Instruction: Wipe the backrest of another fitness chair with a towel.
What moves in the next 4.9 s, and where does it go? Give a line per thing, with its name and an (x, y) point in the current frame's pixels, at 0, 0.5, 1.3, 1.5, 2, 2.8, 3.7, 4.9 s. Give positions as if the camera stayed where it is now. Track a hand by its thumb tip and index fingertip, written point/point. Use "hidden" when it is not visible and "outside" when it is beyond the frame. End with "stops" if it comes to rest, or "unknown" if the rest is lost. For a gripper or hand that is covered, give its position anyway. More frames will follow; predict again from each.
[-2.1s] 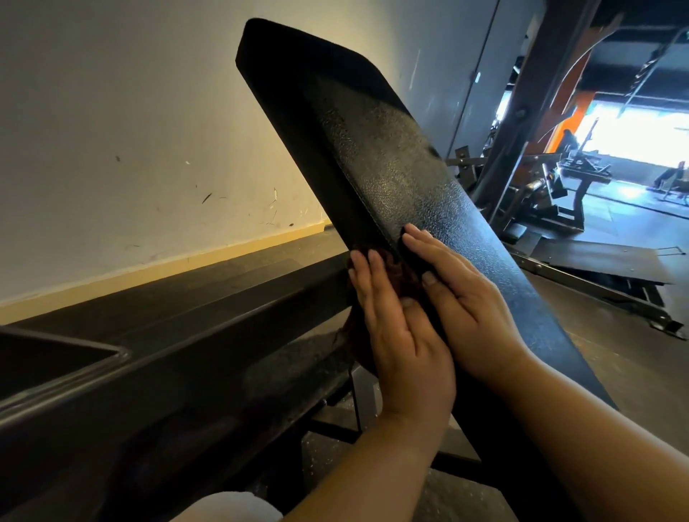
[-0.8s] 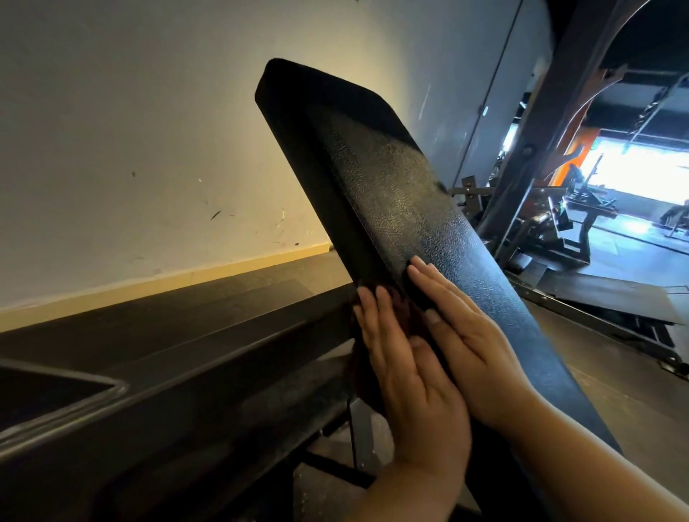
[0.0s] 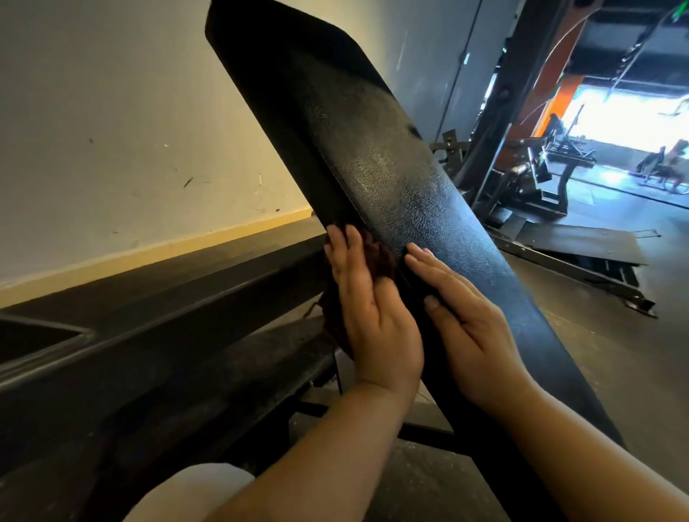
dark red towel: (364, 278) (372, 297) (399, 331) (390, 311) (396, 328) (378, 310) (396, 337) (426, 380)
left hand: (378, 282)/(350, 232) (387, 297)/(357, 250) (426, 338)/(391, 290) (408, 314)/(378, 263) (423, 338)/(393, 287) (399, 311)/(369, 263) (431, 341)/(395, 292) (473, 391)/(434, 336)
right hand: (427, 301)/(409, 259) (441, 332)/(422, 287) (446, 332)/(430, 289) (445, 332)/(430, 287) (448, 334)/(431, 289) (451, 334)/(431, 290) (452, 341)/(433, 291) (471, 373)/(456, 319)

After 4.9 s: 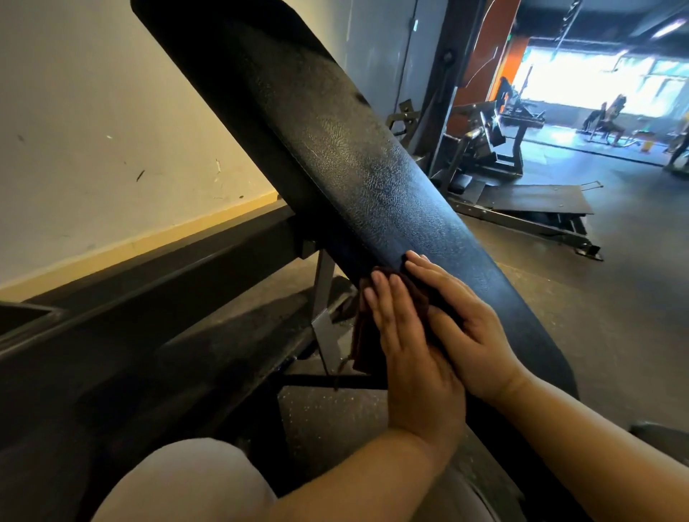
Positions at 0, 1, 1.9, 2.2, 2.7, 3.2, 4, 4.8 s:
dark red towel: (388, 321) (381, 308) (434, 369) (427, 360) (420, 368) (412, 366) (502, 448) (426, 320)
left hand: (429, 325)/(390, 281) (402, 313)/(369, 277) (439, 382)/(408, 339) (451, 377)/(415, 335) (448, 373)/(414, 333) (426, 370)/(393, 328) (506, 451)/(490, 402) (438, 338)/(410, 318)
right hand: (426, 310)/(408, 265) (461, 336)/(445, 296) (470, 342)/(453, 307) (480, 341)/(460, 314) stops

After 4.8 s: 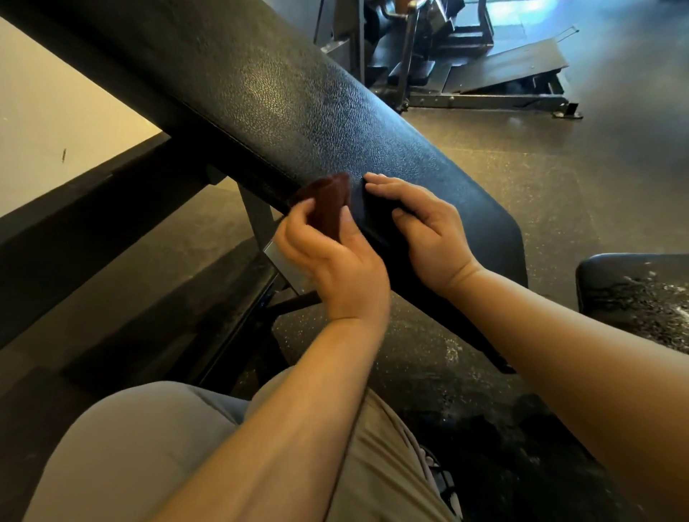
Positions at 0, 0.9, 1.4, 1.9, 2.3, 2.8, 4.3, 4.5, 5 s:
dark red towel: (326, 207) (365, 254) (405, 243) (403, 234) (426, 259) (428, 256) (479, 284) (467, 271) (483, 288)
left hand: (341, 221)/(311, 209) (325, 224)/(339, 186) (339, 197)/(343, 182) (340, 191)/(345, 180) (341, 190)/(347, 181) (340, 192)/(346, 181) (378, 203)/(382, 196) stops
right hand: (396, 220)/(369, 192) (375, 207)/(376, 162) (422, 198)/(415, 175) (385, 254)/(412, 209) (404, 281)/(427, 231) (400, 271)/(438, 222) (469, 288)/(479, 254) (478, 248)/(466, 262) (485, 273)/(476, 276)

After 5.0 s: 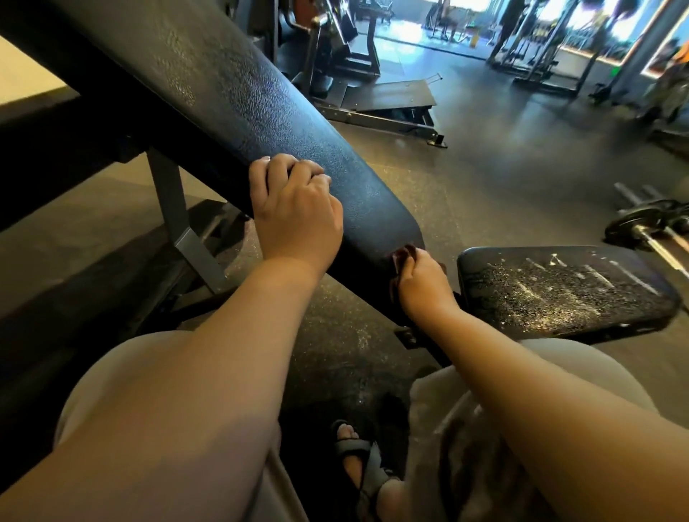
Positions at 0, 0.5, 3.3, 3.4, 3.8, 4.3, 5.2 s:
dark red towel: (404, 269) (400, 268) hidden hidden hidden hidden (329, 236)
right hand: (406, 257)/(398, 260) (396, 274)/(394, 249) unknown

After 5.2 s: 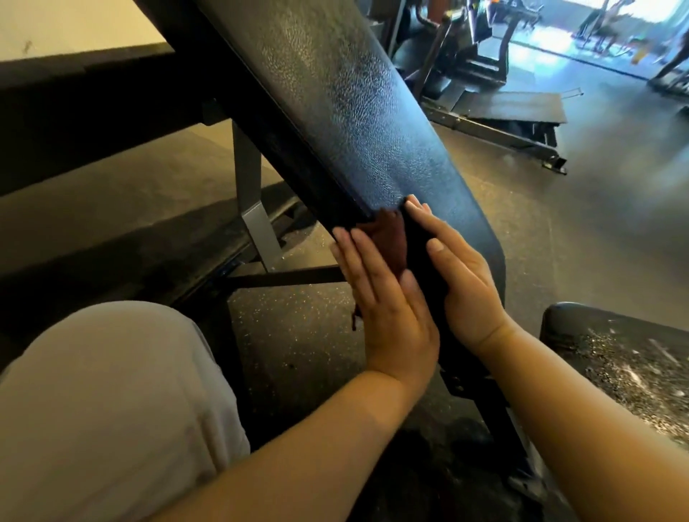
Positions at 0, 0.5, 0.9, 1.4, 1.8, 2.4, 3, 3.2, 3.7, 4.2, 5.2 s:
dark red towel: (385, 245) (394, 243) (317, 169) (289, 141) (287, 130) (235, 98) (245, 85) (274, 129) (311, 167) (321, 177) (315, 180)
left hand: (403, 271)/(352, 235) (409, 270)/(362, 226) (347, 214)/(301, 189) (318, 180)/(269, 156) (313, 164)/(259, 130) (270, 126)/(217, 103) (281, 122)/(216, 67) (307, 159)/(242, 99) (347, 209)/(297, 154) (348, 220)/(304, 171) (338, 219)/(301, 184)
right hand: (422, 245)/(404, 211) (426, 246)/(405, 215) (426, 243)/(407, 214) (427, 245)/(410, 213) (379, 225)/(372, 175) (386, 224)/(375, 176) (327, 131)/(312, 77) (341, 141)/(322, 97) (338, 139)/(317, 96) (343, 147)/(323, 102) (430, 266)/(415, 223)

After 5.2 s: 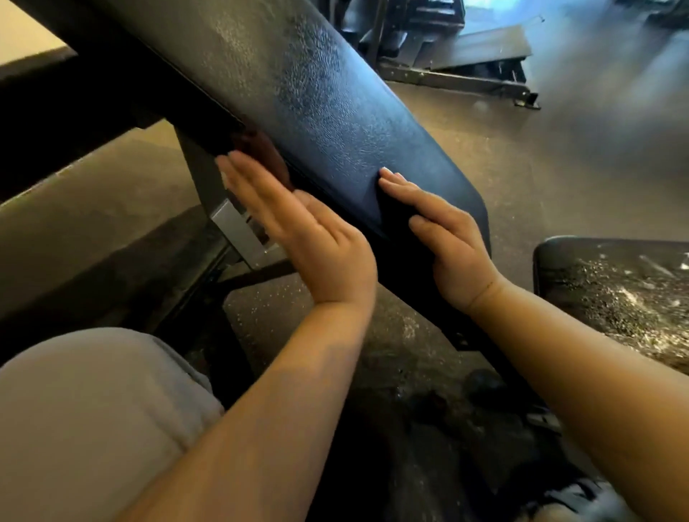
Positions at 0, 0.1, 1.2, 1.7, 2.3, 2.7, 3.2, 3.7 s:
dark red towel: (264, 164) (341, 215) (383, 210) (443, 284) (447, 248) (429, 234) (464, 266) (463, 236)
left hand: (298, 200)/(251, 171) (369, 244)/(320, 213) (403, 233)/(402, 189) (485, 302)/(502, 269) (494, 283)/(503, 257) (481, 273)/(472, 235) (465, 248)/(462, 209) (479, 229)/(483, 176)
right hand: (405, 229)/(381, 188) (411, 230)/(389, 191) (492, 264)/(469, 238) (510, 284)/(492, 258) (514, 270)/(498, 249) (519, 272)/(506, 249) (465, 252)/(470, 223) (472, 237)/(478, 209)

